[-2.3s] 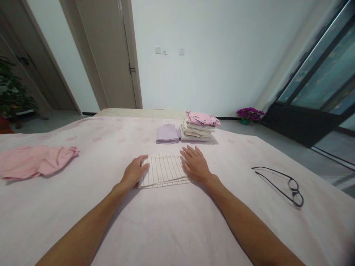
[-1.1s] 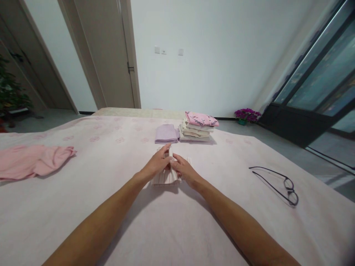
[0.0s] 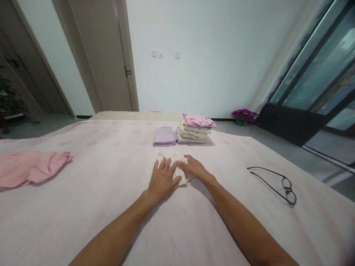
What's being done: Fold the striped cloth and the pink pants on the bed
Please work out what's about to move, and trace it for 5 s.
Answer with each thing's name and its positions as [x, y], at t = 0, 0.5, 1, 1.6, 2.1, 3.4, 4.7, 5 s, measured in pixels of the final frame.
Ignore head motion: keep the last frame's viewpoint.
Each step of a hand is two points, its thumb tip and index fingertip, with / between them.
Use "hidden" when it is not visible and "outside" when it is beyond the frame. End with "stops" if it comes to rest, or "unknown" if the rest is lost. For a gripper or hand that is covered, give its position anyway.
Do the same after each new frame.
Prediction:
cream striped cloth: [175, 168] [169, 169] [159, 119] [163, 133] stops
pink pants: [31, 168] [31, 168] [31, 168] [31, 168] [31, 168] hidden [148, 191] [145, 211]
left hand: [180, 176]/[178, 163] [142, 163]/[142, 153] [137, 163]/[138, 154] stops
right hand: [178, 162]/[185, 156] [181, 164]/[182, 150] [168, 119]/[170, 113] [170, 129]/[174, 120] [163, 135]/[165, 129] [171, 169]/[169, 162] [150, 200]/[143, 193] [144, 198]/[138, 197]

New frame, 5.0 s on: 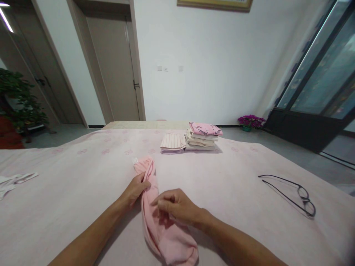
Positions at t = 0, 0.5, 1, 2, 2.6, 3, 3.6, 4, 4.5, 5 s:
pink pants: [158, 218] [164, 216] [164, 222] [170, 188] [172, 202] [180, 189] [182, 182] [180, 190] [175, 186] [174, 187]
left hand: [154, 186]/[158, 175] [166, 194]/[175, 186] [167, 198]/[176, 196] [154, 191]/[157, 190] [144, 199]/[142, 202] [127, 167]/[125, 166] [123, 161]/[119, 155] [147, 182]/[149, 176] [148, 175]/[143, 178] [137, 195]/[147, 186]
right hand: [159, 203]/[153, 203] [187, 176]/[179, 172] [186, 179]/[184, 179] [214, 152]/[214, 154] [209, 164]/[208, 156] [208, 160]/[208, 155] [208, 161]/[210, 153] [207, 162]/[211, 154] [210, 164]/[210, 155] [210, 164]/[211, 155]

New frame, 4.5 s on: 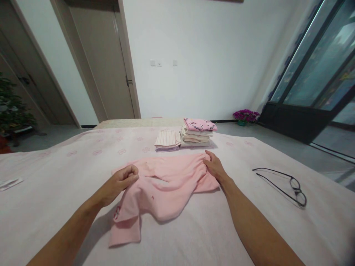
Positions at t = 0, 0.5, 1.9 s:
pink pants: [169, 185] [167, 186] [177, 177]
left hand: [139, 175]/[135, 178] [127, 197]/[138, 186] [126, 164]/[122, 167]

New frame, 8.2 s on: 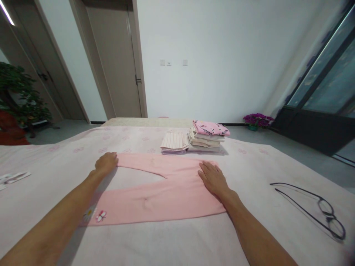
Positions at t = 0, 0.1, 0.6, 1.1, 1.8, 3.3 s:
pink pants: [165, 188] [165, 188] [165, 189] [161, 189] [157, 198] [168, 178]
right hand: [200, 172]/[200, 165] [201, 172]/[200, 165] [213, 168]/[218, 159] [216, 169]/[217, 168] [223, 179]/[215, 173] [224, 164]/[225, 160]

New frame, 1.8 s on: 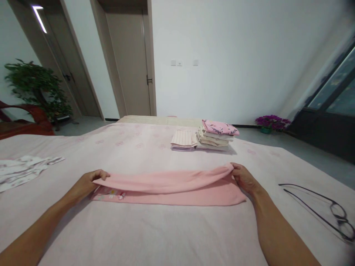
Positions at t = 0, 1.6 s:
pink pants: [169, 186] [178, 171]
right hand: [231, 175]/[223, 169] [232, 161]/[234, 158]

